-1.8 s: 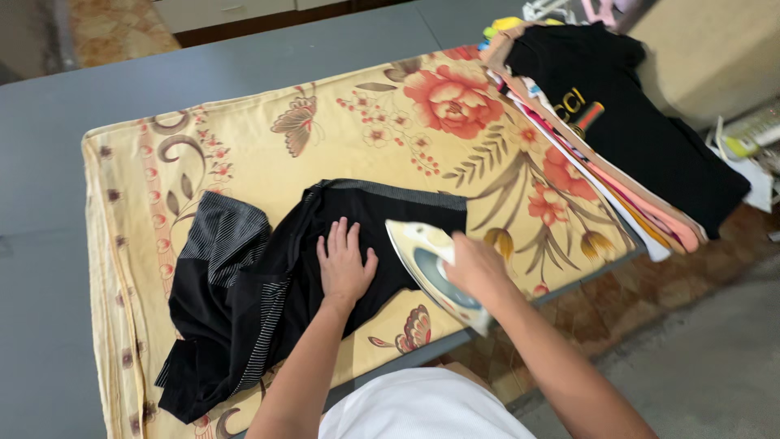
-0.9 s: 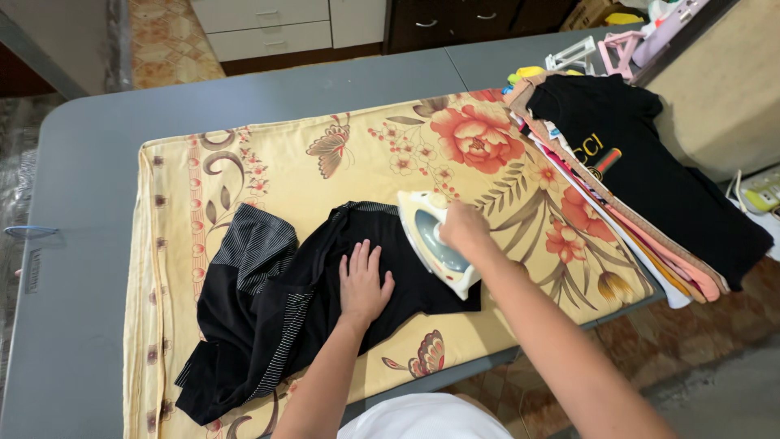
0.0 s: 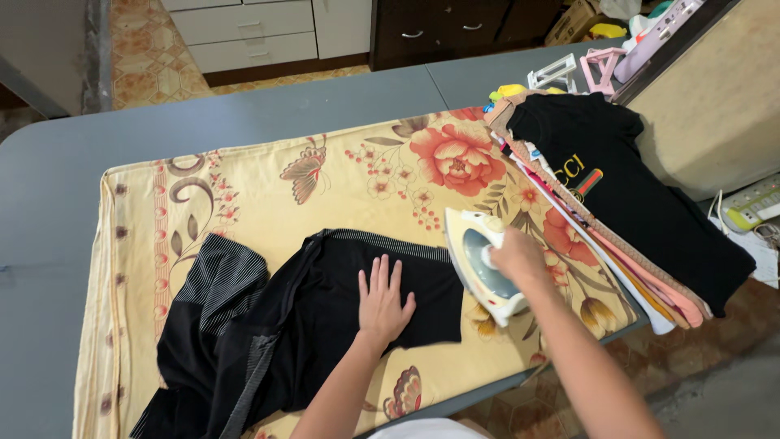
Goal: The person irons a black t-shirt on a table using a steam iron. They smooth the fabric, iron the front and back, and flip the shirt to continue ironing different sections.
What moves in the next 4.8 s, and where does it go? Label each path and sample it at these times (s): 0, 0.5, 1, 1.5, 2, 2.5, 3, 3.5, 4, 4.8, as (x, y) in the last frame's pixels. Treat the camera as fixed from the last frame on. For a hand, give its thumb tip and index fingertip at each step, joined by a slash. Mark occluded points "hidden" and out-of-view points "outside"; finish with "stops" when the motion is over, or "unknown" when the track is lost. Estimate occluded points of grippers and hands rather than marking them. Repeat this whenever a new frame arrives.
cream steam iron: (484, 263) (557, 171) (565, 196) (541, 198) stops
black t-shirt with bunny print and striped hem: (292, 327) (292, 327) (277, 323) (277, 332) (269, 354) (257, 348) (257, 219) (302, 262) (328, 297) (347, 316)
left hand: (411, 295)/(396, 260) (403, 293)/(393, 266) (346, 225)/(324, 226) (334, 246)/(332, 269) (174, 434)/outside (219, 393)/(246, 374) (26, 260)/(48, 236) (209, 328)/(203, 315) (166, 406)/(128, 406) (154, 294)/(163, 322)
right hand: (490, 249)/(503, 237) (555, 188)/(576, 182) (552, 216)/(562, 211) (515, 255)/(536, 239) (321, 255)/(321, 250) (236, 318)/(250, 335) (430, 189)/(428, 175) (436, 275)/(458, 254) (483, 294)/(487, 289) (471, 253)/(482, 235)

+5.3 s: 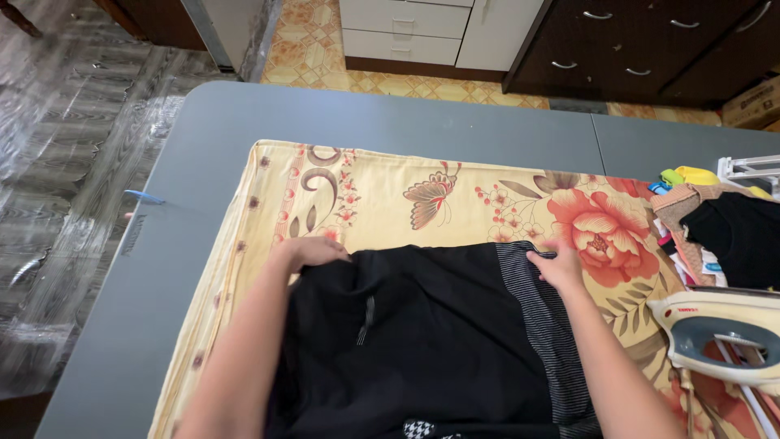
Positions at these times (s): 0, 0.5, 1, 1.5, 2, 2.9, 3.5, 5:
black t-shirt with bunny print and striped hem: (427, 348) (432, 314) (433, 312) (431, 309) (428, 306) (428, 305) (417, 317) (426, 341)
left hand: (348, 260)/(348, 262) (345, 140)/(334, 109) (341, 190)/(336, 190) (337, 167)/(332, 169) (330, 177)/(317, 174) (302, 183)/(286, 186) (250, 221)/(237, 222) outside
right hand: (533, 251)/(549, 242) (578, 208)/(598, 204) (557, 227)/(575, 209) (553, 224)/(570, 206) (579, 219)/(596, 215) (592, 211)/(601, 207) (555, 257)/(582, 240) outside

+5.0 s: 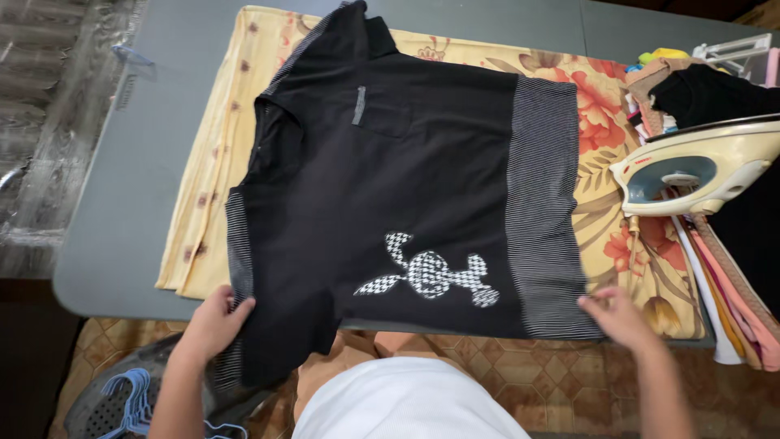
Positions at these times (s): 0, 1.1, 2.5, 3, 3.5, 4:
black t-shirt with bunny print and striped hem: (402, 201) (403, 215) (399, 179) (395, 184) (391, 188) (398, 180)
left hand: (253, 293)/(238, 287) (260, 135)/(234, 137) (249, 251)/(244, 258) (243, 263)/(227, 256) (372, 228)/(364, 191) (317, 80)/(305, 61)
right hand: (581, 298)/(600, 295) (562, 211)/(573, 224) (557, 271)/(564, 281) (568, 268)/(585, 269) (459, 227)/(479, 197) (545, 139)/(561, 128)

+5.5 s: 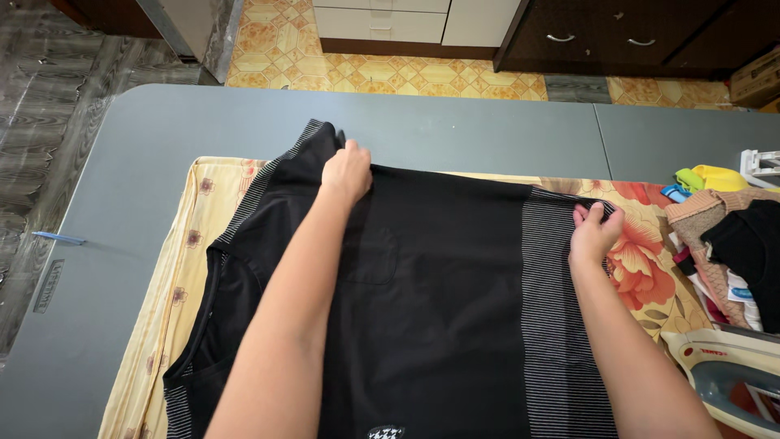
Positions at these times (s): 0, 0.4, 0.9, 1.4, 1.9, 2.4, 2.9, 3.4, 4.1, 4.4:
cream steam iron: (737, 384) (737, 384) (737, 384) (737, 384) (737, 384) (737, 384) (737, 384) outside outside outside
black t-shirt with bunny print and striped hem: (396, 335) (391, 332) (391, 332) (391, 332) (389, 349) (394, 404) outside outside outside (387, 414)
left hand: (364, 173)/(360, 165) (350, 221)/(335, 193) (335, 247)/(312, 217) (260, 398)/(213, 366) outside outside (489, 423)/(439, 381) outside outside outside
right hand: (598, 204)/(601, 201) (512, 230)/(533, 207) (437, 282)/(462, 244) (573, 398)/(625, 384) outside outside (728, 420)/(761, 416) (771, 418)/outside outside outside/(269, 405)

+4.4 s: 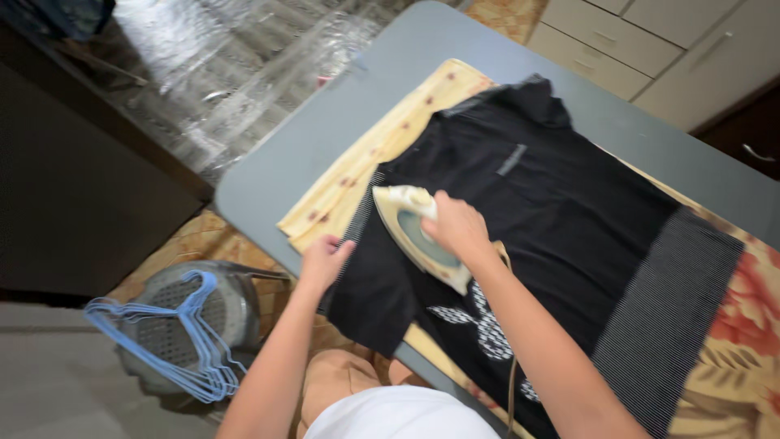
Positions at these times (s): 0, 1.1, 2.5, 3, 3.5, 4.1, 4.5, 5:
cream steam iron: (420, 234) (387, 211) (482, 343) (445, 172) (432, 189) (411, 175) (448, 207) (513, 164)
black t-shirt with bunny print and striped hem: (530, 244) (492, 235) (489, 246) (510, 233) (508, 226) (501, 226) stops
left hand: (350, 244)/(335, 242) (345, 240)/(334, 248) (360, 174)/(355, 158) (360, 173)/(357, 167) (363, 170)/(361, 168) (362, 169)/(361, 167) (406, 164)/(402, 142) (442, 140)/(439, 108)
right hand: (426, 221)/(441, 211) (398, 202)/(405, 189) (496, 337)/(514, 336) (458, 161)/(464, 155) (444, 182)/(456, 174) (423, 166)/(432, 157) (459, 200)/(471, 191) (527, 148)/(542, 134)

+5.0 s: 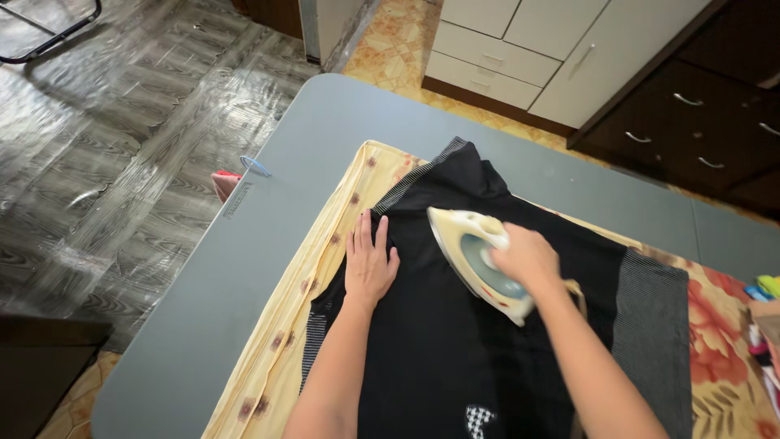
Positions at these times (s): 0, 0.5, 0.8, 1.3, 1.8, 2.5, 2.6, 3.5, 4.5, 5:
cream steam iron: (479, 262) (451, 248) (431, 217) (415, 236) (492, 307) (531, 346) (541, 323) (543, 278) (582, 290) (635, 293)
left hand: (394, 249)/(382, 216) (400, 250)/(381, 222) (395, 249)/(379, 222) (389, 246)/(370, 215) (393, 253)/(385, 220) (408, 257)/(395, 234) (449, 275)/(435, 239) (481, 293)/(474, 255) stops
right hand: (492, 248)/(501, 225) (460, 235)/(469, 222) (440, 206)/(450, 196) (428, 219)/(437, 210) (507, 298)/(521, 284) (549, 334)/(563, 324) (562, 315)/(576, 308) (557, 269)/(570, 259) (596, 278)/(616, 273) (649, 284)/(677, 280)

